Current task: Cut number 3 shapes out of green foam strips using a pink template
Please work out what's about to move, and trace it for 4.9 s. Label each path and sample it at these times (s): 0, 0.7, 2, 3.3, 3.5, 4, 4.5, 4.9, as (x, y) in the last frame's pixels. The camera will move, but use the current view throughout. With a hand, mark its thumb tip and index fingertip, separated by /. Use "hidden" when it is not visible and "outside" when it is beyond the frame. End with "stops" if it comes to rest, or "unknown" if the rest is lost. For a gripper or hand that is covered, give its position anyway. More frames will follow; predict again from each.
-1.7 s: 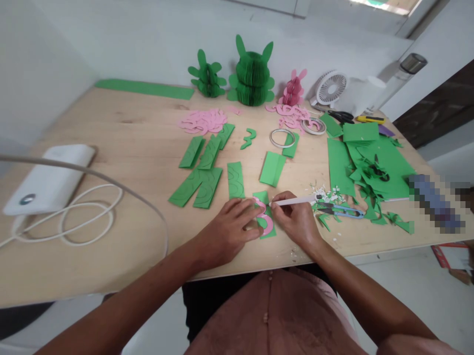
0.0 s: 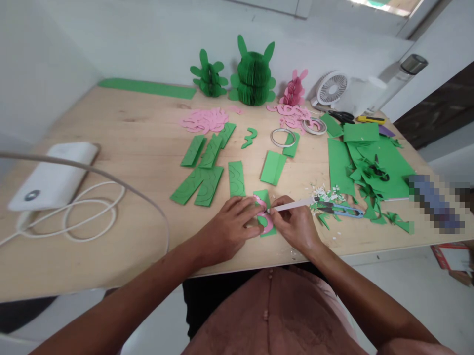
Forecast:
white pen: (293, 205) (294, 205) (301, 209) (293, 260) (294, 261) (306, 219) (299, 209) (297, 209)
left hand: (249, 229)/(262, 231) (248, 229)/(263, 230) (247, 229)/(263, 231) (244, 228)/(267, 220) stops
right hand: (272, 210)/(270, 213) (272, 210)/(270, 213) (277, 214)/(276, 217) (275, 235)/(266, 229) (275, 235)/(265, 228) (279, 215)/(275, 211) (275, 211)/(273, 214) (274, 211)/(272, 213)

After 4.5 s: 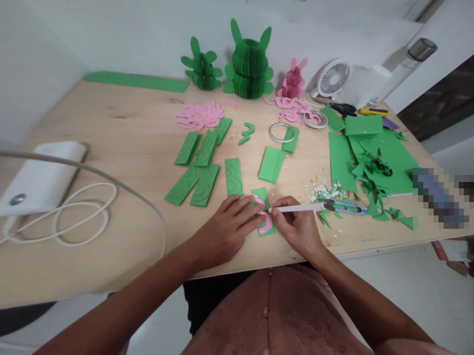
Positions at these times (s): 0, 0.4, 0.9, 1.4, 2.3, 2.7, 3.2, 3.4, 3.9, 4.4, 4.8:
white pen: (300, 208) (297, 208) (298, 207) (301, 209) (305, 217) (306, 215) (304, 212) (303, 212) (302, 212) (301, 211) (297, 208)
right hand: (274, 210)/(273, 213) (273, 210)/(272, 213) (273, 210)/(272, 214) (276, 212)/(275, 216) (281, 218)/(279, 222) (281, 216)/(280, 218) (278, 213)/(277, 216) (277, 213)/(276, 216) (278, 214)/(276, 217) (277, 213)/(275, 217) (274, 211)/(272, 214)

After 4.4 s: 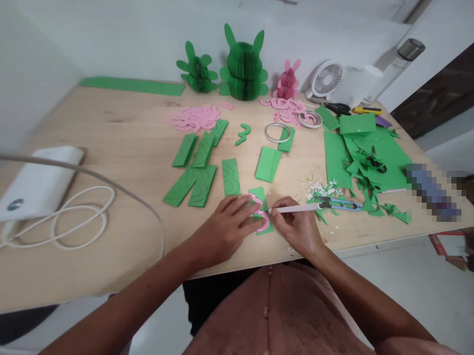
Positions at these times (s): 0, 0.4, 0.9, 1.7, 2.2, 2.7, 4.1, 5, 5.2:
white pen: (297, 208) (293, 206) (292, 207) (300, 210) (301, 214) (301, 222) (297, 210) (299, 212) (299, 215)

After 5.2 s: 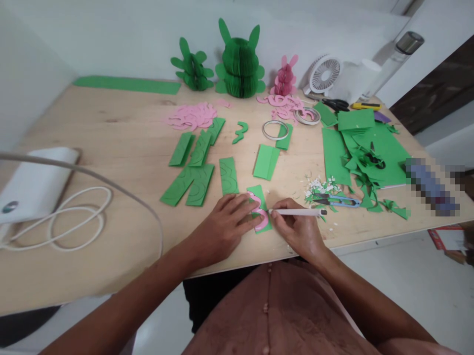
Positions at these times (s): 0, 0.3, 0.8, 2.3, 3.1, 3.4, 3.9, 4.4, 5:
white pen: (298, 212) (299, 214) (301, 217) (297, 226) (298, 210) (297, 211) (298, 212) (299, 216) (302, 219)

